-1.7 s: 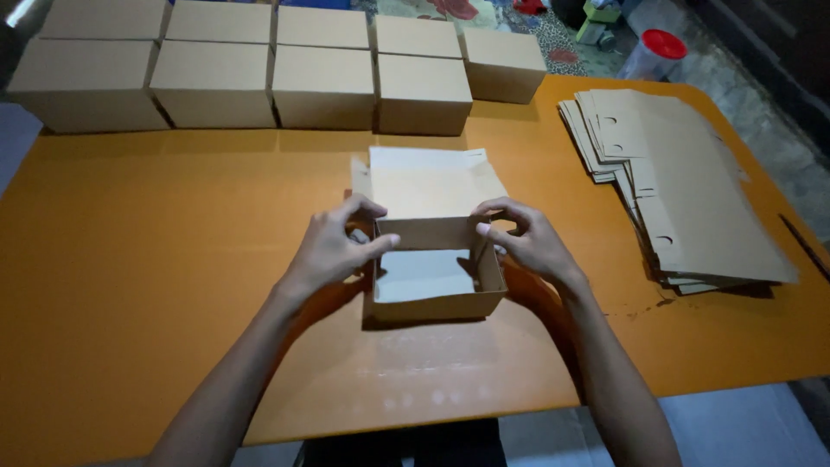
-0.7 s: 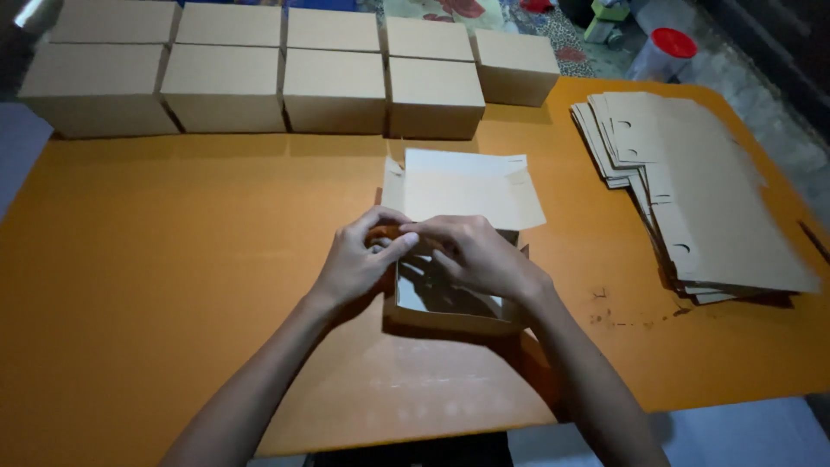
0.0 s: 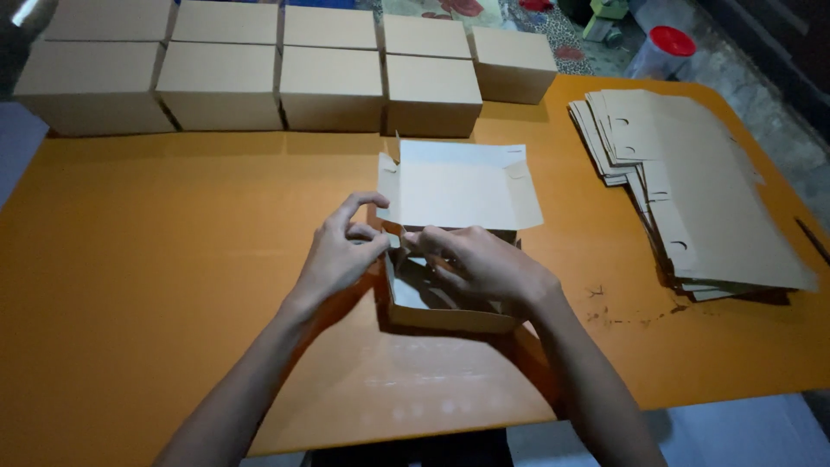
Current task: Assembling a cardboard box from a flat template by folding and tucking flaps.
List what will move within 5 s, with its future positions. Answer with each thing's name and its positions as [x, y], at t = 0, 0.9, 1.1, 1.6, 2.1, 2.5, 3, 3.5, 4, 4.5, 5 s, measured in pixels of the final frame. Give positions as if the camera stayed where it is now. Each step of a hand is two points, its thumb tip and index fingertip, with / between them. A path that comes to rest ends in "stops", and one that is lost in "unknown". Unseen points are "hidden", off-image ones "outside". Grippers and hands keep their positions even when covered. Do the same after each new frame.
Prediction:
brown cardboard box with hinged lid: [456, 239] [446, 238] [447, 237] [445, 240] [449, 238] [452, 235] [451, 238] [417, 234] [404, 213] [406, 214] [414, 210]
left hand: [380, 243]/[387, 207] [387, 246]/[380, 209] [386, 245]/[379, 206] [392, 233]/[381, 203] [390, 224]/[367, 189] [406, 219]/[406, 219] [411, 236]/[407, 247] [359, 227]/[363, 214] [432, 230]/[439, 215] [443, 250]/[446, 242] [440, 245]/[442, 243]
right hand: [431, 266]/[415, 255] [413, 247]/[408, 232] [412, 249]/[403, 231] [411, 256]/[397, 235] [405, 261]/[391, 241] [403, 265]/[385, 247] [415, 281]/[403, 278] [472, 221]/[448, 218] [451, 262]/[446, 248] [447, 283]/[450, 259] [449, 271]/[453, 265]

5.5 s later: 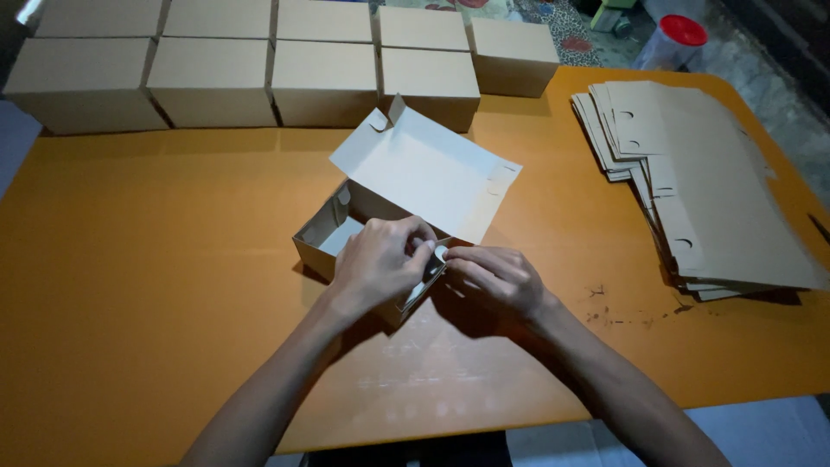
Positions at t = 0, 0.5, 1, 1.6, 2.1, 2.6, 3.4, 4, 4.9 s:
brown cardboard box with hinged lid: [402, 211] [403, 211] [414, 196] [411, 194] [411, 194] [411, 191] [409, 193] [417, 198] [440, 267]
left hand: [428, 244]/[431, 242] [428, 247]/[431, 243] [447, 225]/[445, 229] [448, 218]/[450, 222] [450, 223]/[449, 223] [448, 227]/[453, 222] [450, 228]/[457, 221] [442, 251]/[442, 253] [354, 140]/[396, 154]
right hand: [441, 270]/[443, 269] [436, 274]/[442, 270] [453, 254]/[456, 248] [450, 248]/[456, 243] [455, 247]/[455, 238] [456, 247]/[456, 234] [449, 253]/[454, 231] [442, 262]/[452, 245] [560, 180]/[535, 176]

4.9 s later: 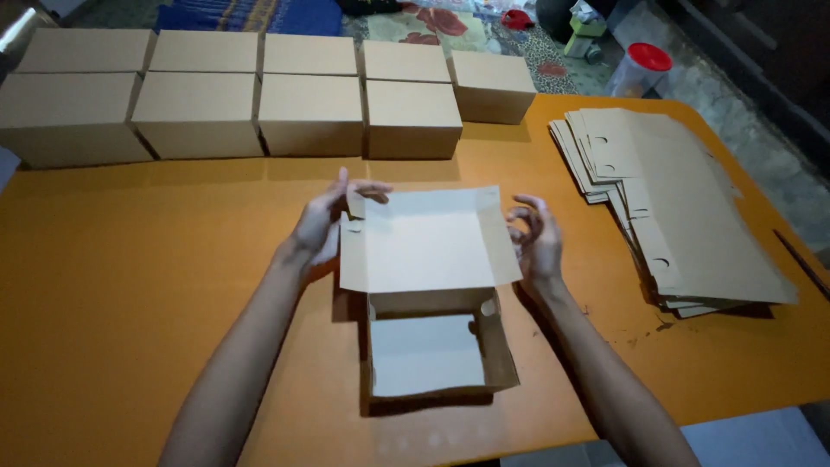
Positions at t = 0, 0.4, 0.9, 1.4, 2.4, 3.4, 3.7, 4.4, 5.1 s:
brown cardboard box with hinged lid: [429, 291] [439, 322] [449, 325] [454, 325] [459, 270] [423, 201] [407, 202] [365, 196] [358, 195]
left hand: [341, 169]/[383, 182] [379, 193]/[405, 205] [381, 195]/[406, 216] [411, 229]/[412, 209] [423, 185]/[405, 181] [363, 123]/[372, 76] [359, 125]/[342, 59] [433, 133]/[429, 134] [425, 140]/[427, 141]
right hand: [543, 203]/[519, 200] [504, 211]/[485, 205] [489, 219]/[480, 216] [472, 230]/[485, 241] [560, 197]/[526, 181] [493, 142]/[491, 152] [481, 144]/[472, 133] [437, 158]/[433, 129] [436, 144]/[435, 141]

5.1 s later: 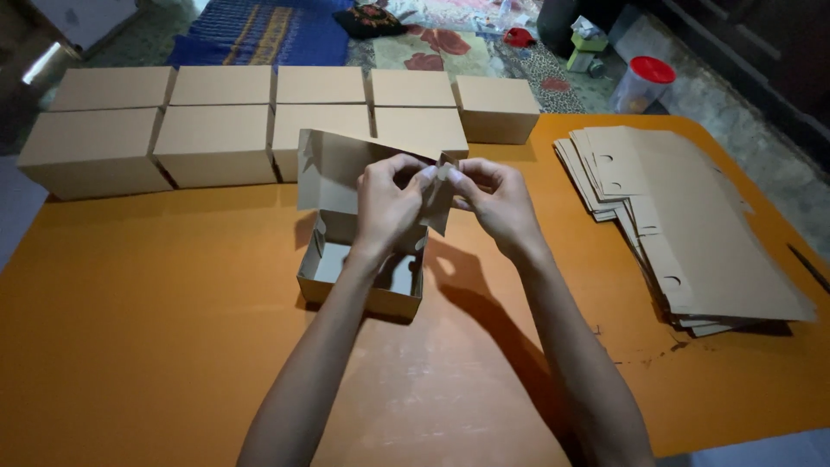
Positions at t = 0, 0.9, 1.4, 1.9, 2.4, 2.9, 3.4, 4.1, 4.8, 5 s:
brown cardboard box with hinged lid: [370, 223] [367, 222] [363, 221] [367, 222] [377, 218] [492, 241] [474, 234] [484, 226] stops
left hand: [434, 169]/[435, 169] [437, 171]/[434, 167] [430, 170]/[430, 167] [453, 184]/[448, 173] [436, 199]/[455, 179] [424, 258]/[447, 194] [436, 215]/[443, 168] [432, 181]/[421, 159] [432, 181]/[428, 166] [433, 182]/[427, 165]
right hand: [445, 173]/[443, 169] [443, 174]/[443, 170] [443, 175]/[449, 170] [438, 186]/[449, 169] [456, 180]/[462, 178] [522, 157]/[520, 161] [512, 151]/[529, 156] [450, 174]/[443, 165] [450, 176]/[439, 168] [448, 176]/[437, 170]

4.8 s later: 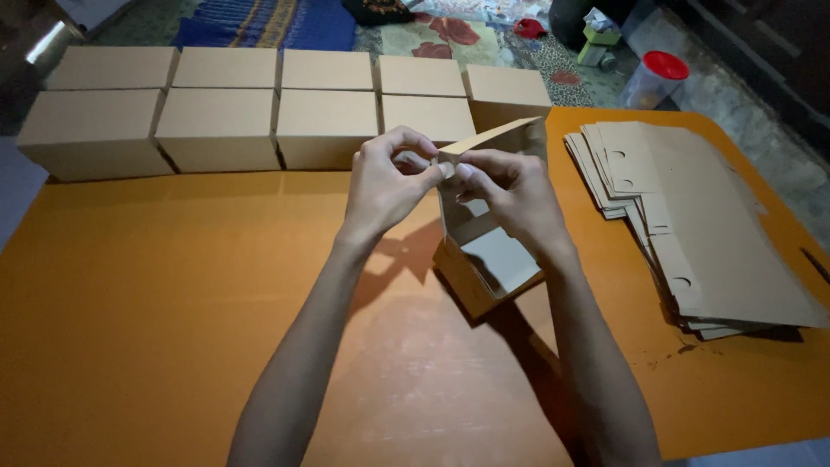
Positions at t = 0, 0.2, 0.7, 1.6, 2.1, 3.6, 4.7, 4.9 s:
brown cardboard box with hinged lid: [495, 222] [495, 221] [498, 222] [500, 222] [504, 224] [486, 219] [476, 209] [461, 206]
left hand: [442, 173]/[437, 157] [443, 174]/[437, 157] [453, 173]/[446, 157] [448, 169]/[448, 150] [451, 167]/[460, 141] [453, 201]/[456, 151] [420, 189]/[457, 140] [408, 196]/[435, 130]
right hand: [461, 169]/[449, 161] [459, 168]/[447, 162] [450, 172]/[448, 163] [448, 177]/[450, 162] [453, 174]/[453, 170] [449, 188]/[449, 185] [413, 181]/[421, 175] [462, 174]/[465, 165]

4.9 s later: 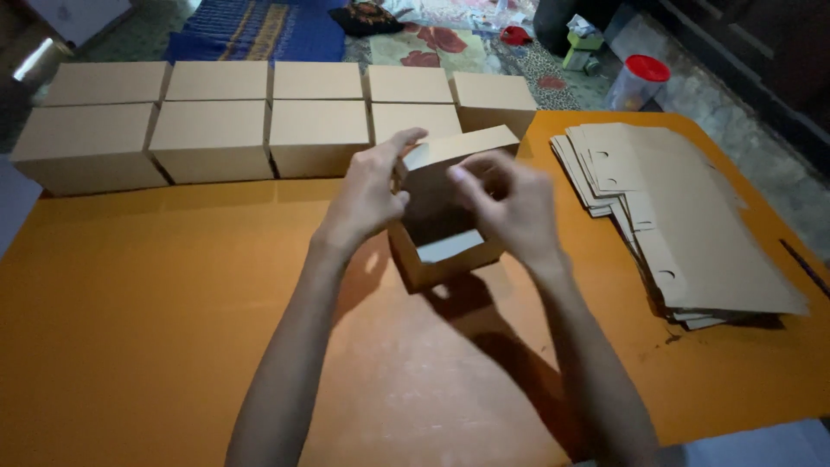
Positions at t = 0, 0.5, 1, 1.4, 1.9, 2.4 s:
brown cardboard box with hinged lid: [451, 208] [456, 227] [445, 248] [439, 246] stops
left hand: [400, 199]/[424, 135] [383, 206]/[423, 164] [367, 253]/[404, 223] [367, 249]/[399, 221] [373, 256]/[404, 227] [392, 273]/[392, 224]
right hand: [451, 176]/[454, 167] [521, 215]/[520, 173] [511, 249]/[502, 213] [500, 254]/[497, 219] [491, 281]/[494, 242] [473, 284]/[487, 262]

